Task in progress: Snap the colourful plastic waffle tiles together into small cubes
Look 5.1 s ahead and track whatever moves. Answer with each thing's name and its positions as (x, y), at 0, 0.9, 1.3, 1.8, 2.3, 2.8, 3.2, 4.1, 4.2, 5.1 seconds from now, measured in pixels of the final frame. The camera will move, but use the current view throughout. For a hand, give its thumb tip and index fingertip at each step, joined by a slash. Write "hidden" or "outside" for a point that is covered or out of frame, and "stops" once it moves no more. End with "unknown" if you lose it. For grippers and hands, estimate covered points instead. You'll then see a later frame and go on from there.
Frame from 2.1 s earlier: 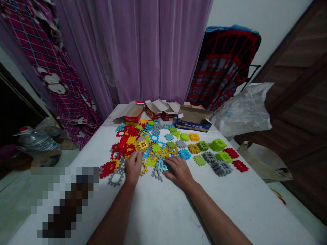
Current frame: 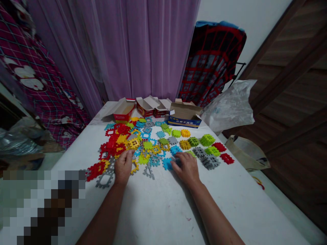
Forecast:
right hand: (173, 161)/(174, 156) (173, 154)/(180, 146) (174, 155)/(181, 148) (177, 154)/(183, 148) (179, 157)/(178, 153) (177, 156)/(176, 153) (177, 156)/(176, 153) (177, 157)/(178, 153) (178, 157)/(178, 154) (182, 160)/(177, 159)

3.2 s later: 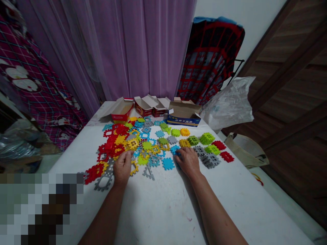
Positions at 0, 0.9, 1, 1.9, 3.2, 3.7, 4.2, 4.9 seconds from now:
right hand: (176, 155)/(175, 152) (177, 157)/(177, 153) (178, 157)/(177, 153) (182, 159)/(177, 158) (182, 155)/(182, 151) (168, 141)/(169, 140) (154, 136)/(159, 132) (145, 140)/(147, 134)

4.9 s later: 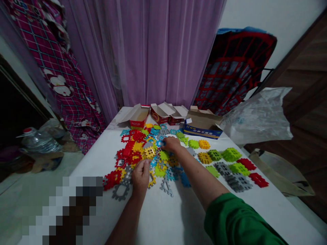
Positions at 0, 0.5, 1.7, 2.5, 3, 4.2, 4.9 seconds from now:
blue open frame tile: (161, 144) (169, 143) (174, 176) (170, 174) (198, 164) (179, 174) (180, 173)
left hand: (147, 161)/(151, 161) (147, 161)/(151, 161) (167, 174)/(168, 170) (165, 169)/(162, 170) (151, 164)/(152, 164) (147, 163)/(150, 164) (148, 163)/(151, 164)
right hand: (161, 148)/(163, 142) (167, 145)/(169, 143) (175, 171)/(173, 169) (168, 180)/(170, 166) (199, 168)/(204, 164) (186, 180)/(180, 168) (177, 177)/(183, 169)

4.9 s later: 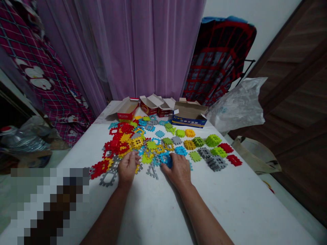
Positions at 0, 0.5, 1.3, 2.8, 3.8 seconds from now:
blue open frame tile: (166, 159) (165, 159) (182, 151) stops
right hand: (164, 163)/(169, 156) (165, 163)/(169, 154) (183, 154)/(190, 148) (181, 155)/(187, 148) (184, 157)/(187, 148)

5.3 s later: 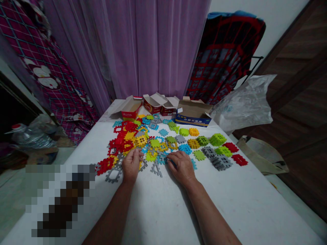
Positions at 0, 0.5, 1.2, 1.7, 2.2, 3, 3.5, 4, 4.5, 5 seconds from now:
lime green solid tile: (155, 143) (155, 143) (154, 143) (151, 143) (159, 139) (183, 131) stops
right hand: (169, 160)/(166, 158) (160, 162)/(160, 160) (155, 151)/(153, 138) (152, 148)/(155, 140) (159, 144)/(163, 140) (183, 132)/(190, 132) (192, 134)/(190, 133) (190, 136)/(187, 136) (187, 135)/(184, 135) (186, 135)/(183, 135)

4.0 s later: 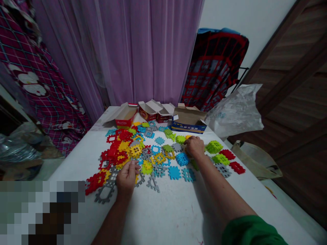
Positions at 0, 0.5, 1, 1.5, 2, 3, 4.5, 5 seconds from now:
green waffle tile: (167, 148) (167, 148) (167, 148) (167, 148) (167, 148) (166, 149) (169, 133) (169, 133)
right hand: (188, 144)/(184, 144) (184, 143)/(181, 143) (183, 143)/(180, 143) (182, 143)/(179, 143) (196, 145)/(190, 144) (169, 150)/(169, 152) (173, 133)/(167, 131) (170, 136)/(166, 132)

